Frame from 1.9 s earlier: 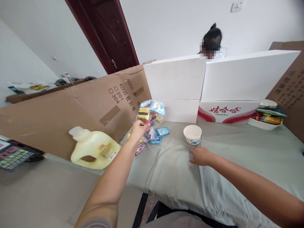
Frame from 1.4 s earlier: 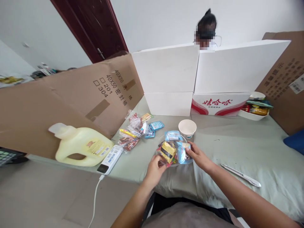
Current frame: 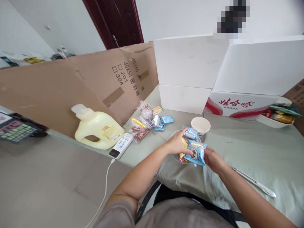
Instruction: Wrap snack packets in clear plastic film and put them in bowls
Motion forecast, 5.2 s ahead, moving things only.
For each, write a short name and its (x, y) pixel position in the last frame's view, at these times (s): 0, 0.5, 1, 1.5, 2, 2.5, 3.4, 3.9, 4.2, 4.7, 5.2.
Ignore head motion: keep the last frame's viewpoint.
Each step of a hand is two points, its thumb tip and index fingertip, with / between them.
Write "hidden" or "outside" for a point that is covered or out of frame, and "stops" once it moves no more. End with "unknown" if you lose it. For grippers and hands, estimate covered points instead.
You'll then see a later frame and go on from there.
clear plastic bowl: (184, 143) (182, 136) (171, 131) (172, 130) (170, 119) (208, 105) (223, 124) stops
white paper bowl with blue print: (200, 127) (200, 127) (200, 127) (200, 127) (200, 127) (200, 127) (198, 127) (274, 144) (257, 140) stops
white utility knife: (255, 182) (255, 182) (255, 182) (255, 182) (255, 182) (255, 182) (255, 182) (255, 182) (255, 182) (245, 168) (244, 165)
light blue snack packet: (190, 133) (173, 125) (161, 132) (151, 138) (158, 136) (165, 134) (167, 135) (169, 139) (190, 135) (205, 159) (204, 159)
clear plastic film sheet: hidden hidden hidden hidden hidden hidden (167, 135) (181, 133) (191, 132) (208, 157) (210, 158)
dark blue snack packets: hidden hidden (175, 133) (178, 129) (170, 129) stops
bunch of yellow, blue and brown snack packets: (192, 151) (177, 144) (144, 142) (144, 140) (144, 138) (145, 141) (149, 141) stops
left hand: (192, 156)/(188, 128) (175, 152)/(166, 120) (137, 147)/(131, 131) (152, 143)/(138, 132) (163, 139)/(161, 137) (166, 142)/(165, 135) (185, 166)/(188, 164) (168, 134)/(161, 131) (188, 141)/(189, 132) (193, 160)/(201, 162) (203, 165)/(202, 157)
right hand: (199, 147)/(195, 149) (184, 139)/(191, 141) (178, 124)/(179, 124) (178, 120)/(179, 120) (172, 118)/(169, 117) (225, 104)/(227, 106) (197, 140)/(196, 136) (268, 156)/(271, 156) (251, 151)/(259, 144) (242, 170)/(237, 168) (244, 169)/(239, 165)

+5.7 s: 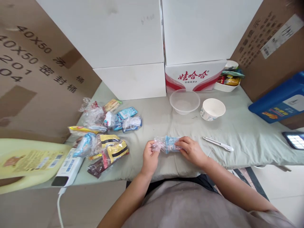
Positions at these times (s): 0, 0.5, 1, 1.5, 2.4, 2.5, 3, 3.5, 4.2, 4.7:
white paper bowl with blue print: (212, 110) (212, 110) (212, 110) (212, 110) (212, 110) (212, 110) (206, 108) (189, 107) stops
light blue snack packet: (171, 144) (175, 145) (174, 144) (174, 143) (166, 104) (163, 112) stops
clear plastic film sheet: (165, 144) (177, 145) (174, 152) (172, 155) (180, 153) (180, 153) (180, 153) (174, 151) (174, 153) (179, 151)
left hand: (160, 146)/(158, 145) (165, 154)/(165, 144) (168, 160)/(171, 155) (171, 156)/(167, 138) (168, 159)/(171, 147) (168, 160)/(172, 148) (170, 147)/(173, 135) (170, 146)/(171, 134) (164, 140)/(160, 129) (155, 175)/(158, 177)
right hand: (179, 148)/(174, 144) (193, 145)/(190, 137) (188, 157)/(189, 159) (180, 148)/(176, 138) (168, 114)/(167, 114) (165, 121)/(164, 117) (202, 117)/(201, 114) (182, 157)/(179, 142) (181, 141)/(185, 127) (207, 172)/(199, 168)

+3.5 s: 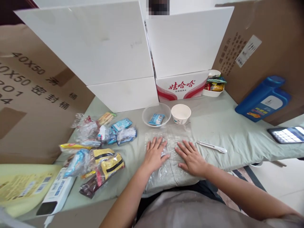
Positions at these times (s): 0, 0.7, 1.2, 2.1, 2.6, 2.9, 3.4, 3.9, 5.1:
clear plastic film sheet: (170, 158) (170, 160) (175, 157) (169, 154) (171, 152) (169, 154) (169, 153) (166, 152) (178, 158)
left hand: (166, 154)/(166, 141) (160, 149)/(155, 137) (152, 186)/(156, 188) (151, 152)/(152, 148) (173, 167)/(171, 150) (155, 170)/(149, 153) (144, 169)/(148, 168) (148, 152)/(146, 146) (174, 176)/(183, 166)
right hand: (179, 163)/(175, 149) (177, 147)/(180, 133) (205, 176)/(197, 173) (187, 141)/(187, 138) (181, 153)/(178, 140) (187, 164)/(184, 145) (198, 160)/(194, 160) (186, 142)/(187, 137) (194, 173)/(188, 171)

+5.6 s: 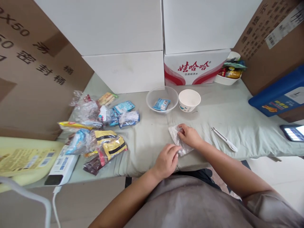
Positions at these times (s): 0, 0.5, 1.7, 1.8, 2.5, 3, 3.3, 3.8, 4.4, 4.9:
white paper bowl with blue print: (190, 100) (190, 100) (190, 100) (190, 100) (190, 100) (190, 100) (189, 101) (204, 111) (204, 109) (198, 106)
white utility knife: (225, 139) (225, 139) (225, 139) (225, 139) (225, 139) (225, 139) (225, 139) (219, 134) (209, 118) (206, 126)
clear plastic film sheet: (181, 141) (184, 140) (181, 142) (181, 143) (180, 141) (186, 101) (186, 102) hidden hidden (196, 107)
dark blue snack packets: (129, 119) (129, 119) (129, 119) (129, 119) (129, 119) (129, 119) (129, 119) (128, 119) (178, 141) (175, 142)
clear plastic film sheet: (129, 118) (129, 118) (129, 118) (129, 118) (129, 118) (129, 118) (129, 118) (129, 117) (179, 141) (175, 140)
left hand: (175, 153)/(182, 147) (178, 138)/(180, 134) (176, 139)/(182, 130) (178, 139)/(182, 132) (175, 141)/(180, 135) (175, 138)/(178, 136) (175, 138)/(178, 136) (142, 121)/(135, 113) (176, 150)/(180, 139) (178, 151)/(173, 140)
right hand: (180, 133)/(178, 127) (190, 135)/(187, 128) (180, 136)/(180, 134) (179, 135)/(180, 135) (184, 144)/(181, 145) (186, 102)/(184, 102) (184, 103)/(183, 104) (215, 134)/(214, 131) (202, 116)/(204, 114) (178, 138)/(181, 133)

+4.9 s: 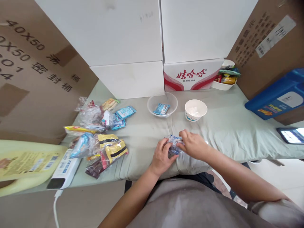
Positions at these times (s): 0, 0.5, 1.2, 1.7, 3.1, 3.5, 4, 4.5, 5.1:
white utility knife: (204, 130) (202, 137) (214, 137) stops
dark blue snack packets: (174, 145) (174, 144) (167, 144) (167, 145) (173, 146) (174, 147) (175, 151) (169, 133) (167, 108)
clear plastic film sheet: (174, 143) (175, 142) (173, 143) (169, 146) (168, 161) (168, 162) (171, 160) (174, 153) (174, 153)
left hand: (177, 154)/(173, 143) (169, 147)/(162, 139) (155, 150)/(155, 143) (168, 163)/(171, 164) (173, 155)/(171, 137) (170, 153)/(173, 139) (176, 141)/(175, 139) (165, 122)/(164, 123) (163, 102)/(163, 102)
right hand: (178, 141)/(180, 136) (196, 140)/(197, 136) (206, 144)/(203, 142) (185, 152)/(180, 150) (177, 148)/(175, 137) (175, 152)/(173, 139) stops

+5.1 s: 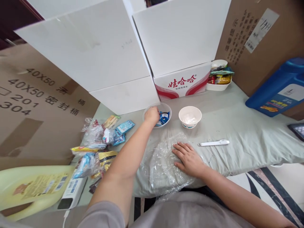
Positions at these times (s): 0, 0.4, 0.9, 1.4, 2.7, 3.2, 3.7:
clear plastic film sheet: (167, 166) (167, 166) (167, 164) (169, 161) (169, 154) (167, 153) (170, 156)
left hand: (158, 113)/(158, 112) (165, 117)/(165, 116) (165, 148)/(163, 141) (170, 203)/(168, 187) (151, 153)/(147, 148) (151, 150)/(149, 146) (174, 162)/(173, 147)
right hand: (175, 163)/(172, 151) (175, 162)/(172, 151) (173, 164)/(173, 146) (180, 159)/(181, 144) (192, 146)/(193, 140) (192, 146)/(193, 139) (180, 155)/(178, 143)

